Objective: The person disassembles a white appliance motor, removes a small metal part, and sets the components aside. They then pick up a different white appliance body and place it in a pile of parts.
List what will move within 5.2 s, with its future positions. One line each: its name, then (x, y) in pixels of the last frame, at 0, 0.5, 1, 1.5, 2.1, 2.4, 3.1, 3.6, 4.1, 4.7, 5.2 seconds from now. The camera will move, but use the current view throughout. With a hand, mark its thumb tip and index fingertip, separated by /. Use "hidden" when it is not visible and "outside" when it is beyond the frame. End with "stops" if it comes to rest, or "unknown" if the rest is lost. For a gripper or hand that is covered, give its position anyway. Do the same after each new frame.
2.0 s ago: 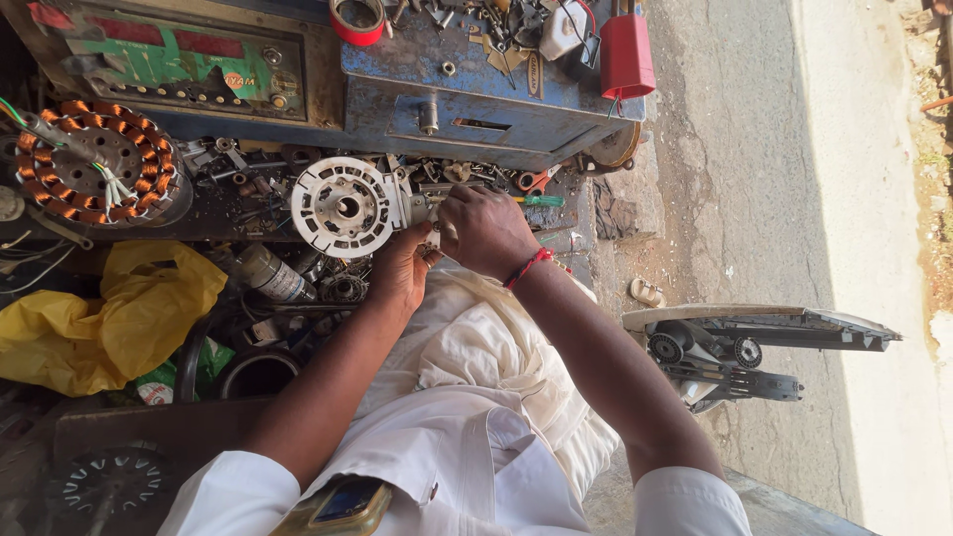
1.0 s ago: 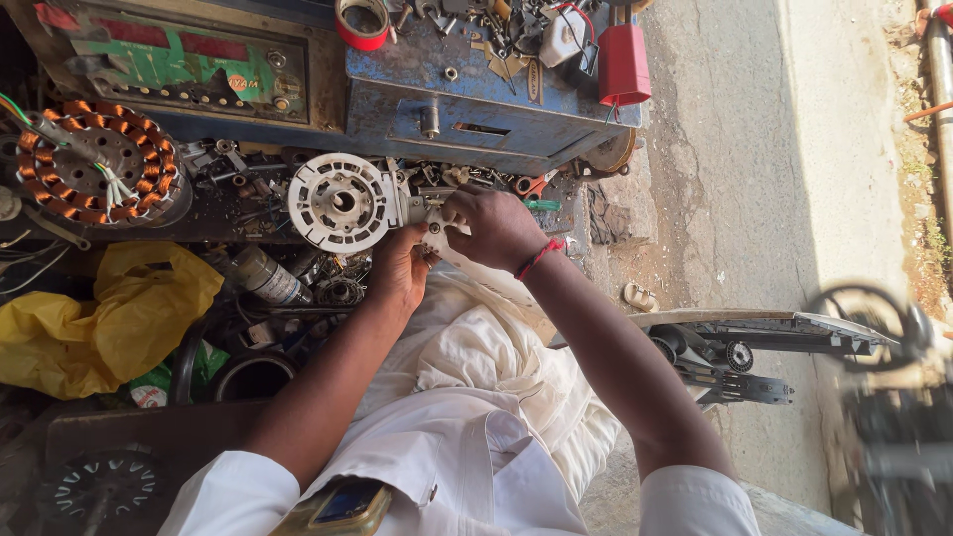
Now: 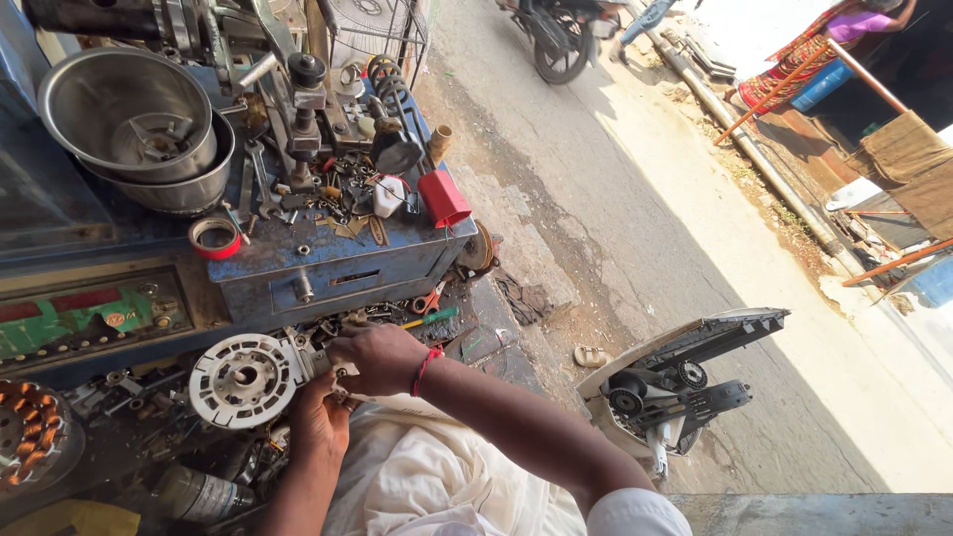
motor with round white slotted plate: (247, 378) (261, 370) (264, 370) (264, 366) (263, 366) (267, 363) (269, 361) (264, 357) stops
metal bolt: hidden hidden hidden hidden hidden hidden hidden hidden hidden (380, 337) (426, 340)
right hand: (344, 385)/(340, 358) (358, 404)/(343, 341) (363, 398)/(341, 338) (366, 399)/(346, 338) (369, 398)/(346, 338) (370, 399)/(347, 339) (371, 398)/(348, 337) (364, 397)/(344, 338) (358, 370)/(358, 354) (406, 327)/(403, 324) (420, 313)/(416, 326)

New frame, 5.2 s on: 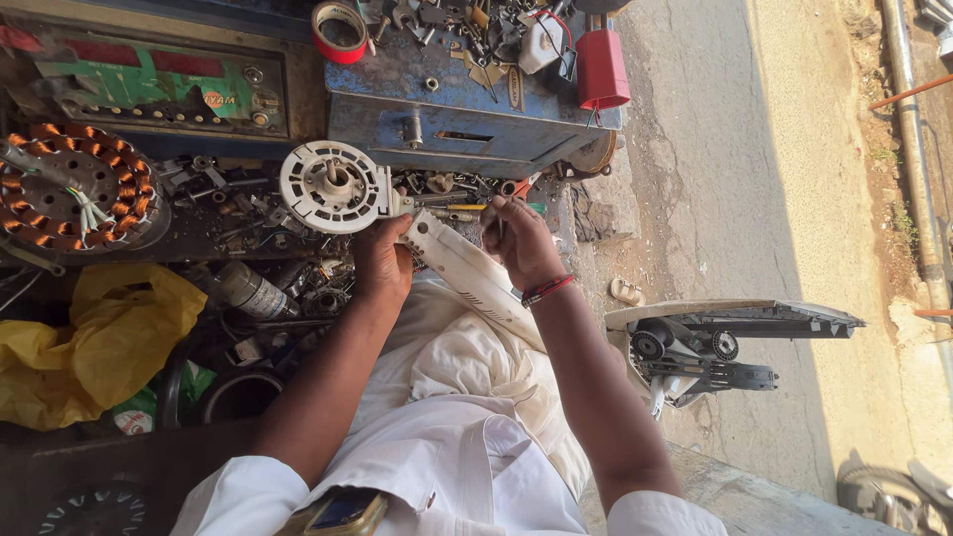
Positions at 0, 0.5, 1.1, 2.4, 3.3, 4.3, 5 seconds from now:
motor with round white slotted plate: (335, 186) (334, 186) (327, 185) (219, 265) (219, 273) (234, 283) (256, 278)
long white vented plastic housing: (479, 281) (476, 274) (488, 265) (652, 259) (711, 129) outside (595, 35)
left hand: (404, 218)/(393, 189) (406, 216)/(396, 194) (402, 211)/(381, 181) (318, 290)/(295, 249) (327, 302)/(309, 262) (332, 312)/(315, 271) (347, 315)/(338, 277)
right hand: (502, 197)/(493, 209) (442, 292)/(467, 235) (471, 291)/(482, 238) (702, 248)/(701, 234) (788, 59)/(753, 62) outside outside

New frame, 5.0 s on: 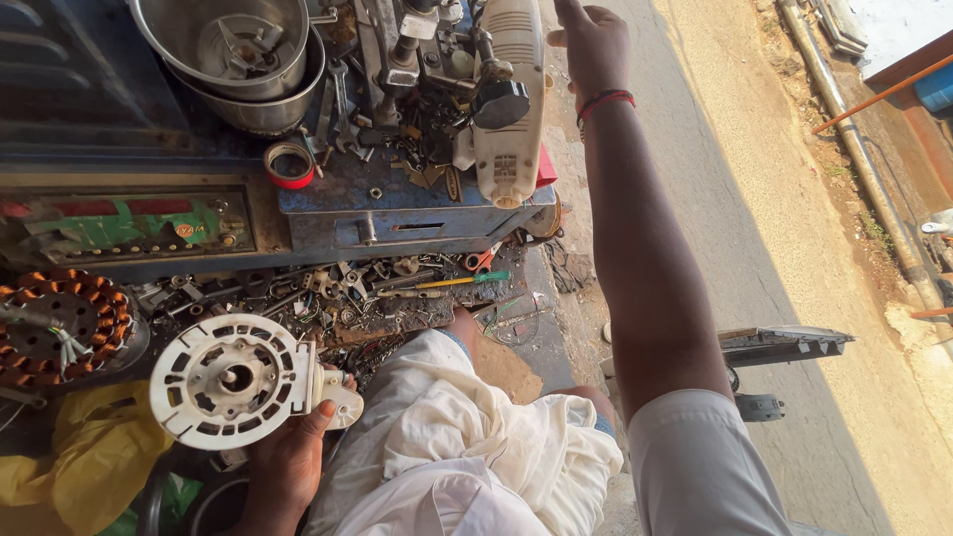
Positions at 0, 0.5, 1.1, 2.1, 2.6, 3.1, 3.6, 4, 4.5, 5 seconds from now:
motor with round white slotted plate: (235, 381) (301, 350) (514, 325) (488, 322) (404, 329) (308, 354) (241, 339) (239, 333) (250, 334) (252, 331)
metal bolt: hidden hidden hidden hidden hidden hidden hidden (395, 361) (372, 357) (354, 364)
left hand: (328, 405)/(316, 369) (368, 401)/(372, 372) (528, 406)/(532, 368) (500, 404)/(499, 351) (401, 366)/(421, 345) (323, 384)/(336, 351) (267, 363)/(280, 332) (269, 355)/(276, 324) (278, 354)/(286, 324) (276, 354)/(291, 323)
right hand: outside/(561, 19) (661, 164)/(635, 172) (546, 321)/(515, 309) (520, 330)/(498, 320) (435, 337)/(428, 320) (387, 332)/(384, 310) (424, 293)/(418, 297) (414, 342)/(404, 334) (379, 357)/(376, 346) (360, 382)/(351, 369)

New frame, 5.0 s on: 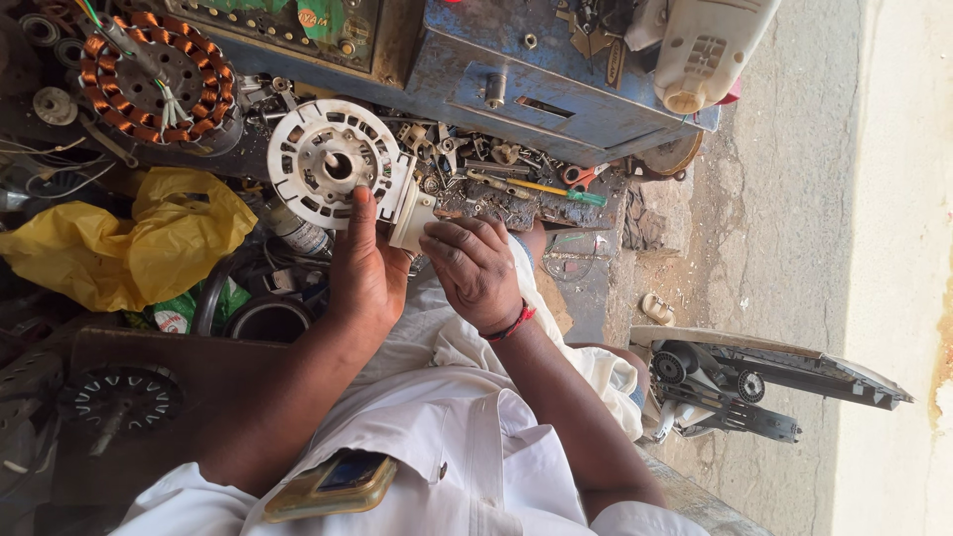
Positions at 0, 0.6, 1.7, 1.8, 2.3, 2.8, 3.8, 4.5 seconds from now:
motor with round white slotted plate: (338, 165) (303, 163) (265, 147) (265, 142) (275, 142) (309, 157) (444, 193) (446, 190)
metal bolt: (424, 236) (401, 236) (341, 255) (341, 259) (339, 261) (376, 259) hidden hidden
small metal nut: (529, 40) (529, 40) (449, 205) (443, 218) (413, 256) hidden hidden hidden
left hand: (357, 197)/(374, 173) (316, 194)/(355, 169) (235, 188)/(321, 167) (233, 188)/(325, 173) (241, 186)/(325, 173) (284, 189)/(355, 172) (427, 196)/(470, 205) (444, 205)/(462, 225)
right hand: (426, 255)/(423, 239) (511, 147)/(512, 127) (448, 189)/(460, 185) (433, 231)/(430, 218) (405, 262)/(388, 249) (435, 254)/(405, 240) (473, 239)/(477, 233) (465, 222)/(488, 228)

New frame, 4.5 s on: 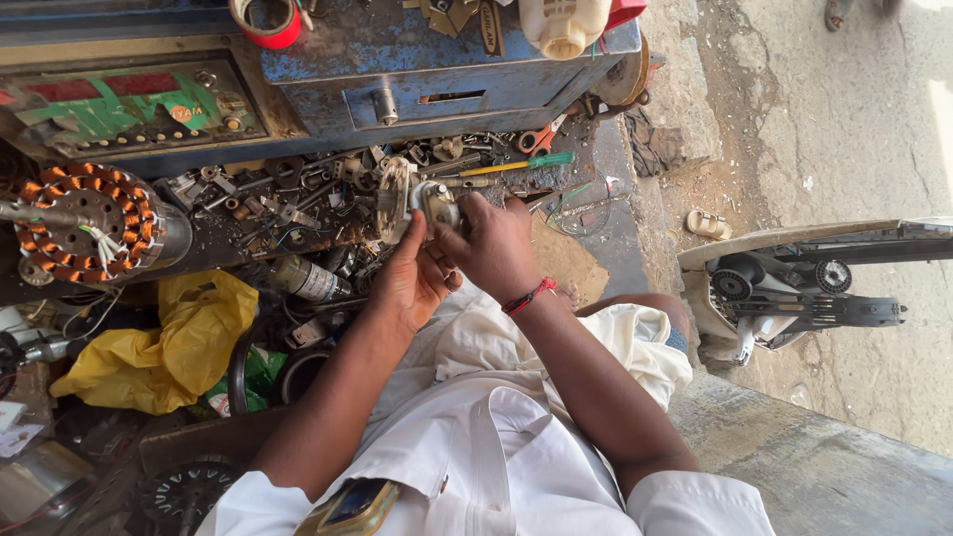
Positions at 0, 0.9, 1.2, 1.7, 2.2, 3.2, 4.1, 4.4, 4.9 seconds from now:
left hand: (416, 216)/(442, 229) (404, 206)/(420, 207) stops
right hand: (438, 228)/(464, 225) (475, 228)/(460, 214) (469, 221)/(459, 210) (460, 223)/(454, 212) (456, 232)/(447, 210) (452, 229)/(451, 215) (453, 228)/(452, 213) (453, 228)/(451, 216) (452, 223)/(445, 218)

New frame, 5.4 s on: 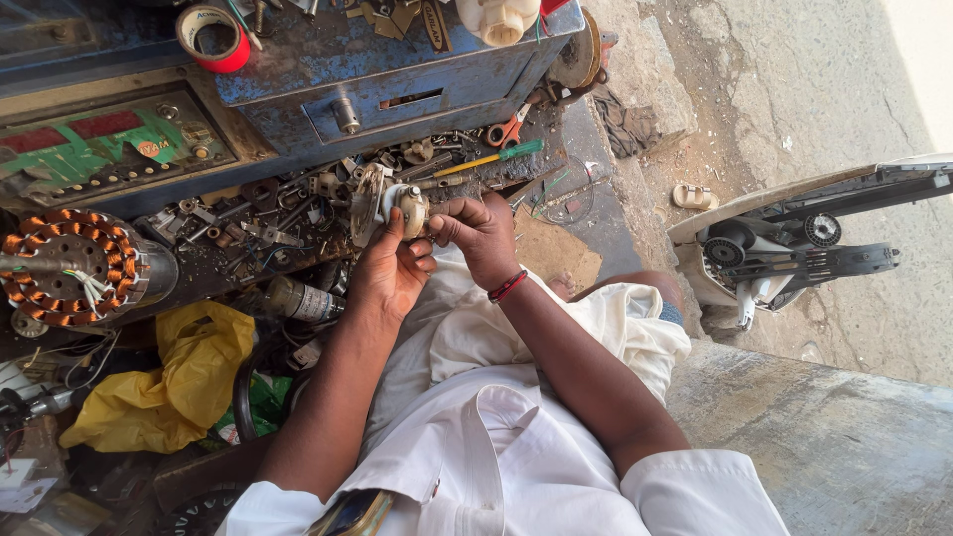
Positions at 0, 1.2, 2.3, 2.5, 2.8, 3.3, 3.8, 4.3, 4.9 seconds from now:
right hand: (438, 222)/(435, 224) (430, 230)/(428, 218) (429, 242)/(421, 217) (433, 243)/(434, 209) (431, 245)/(433, 209) (431, 245)/(435, 204) (424, 254)/(427, 212) stops

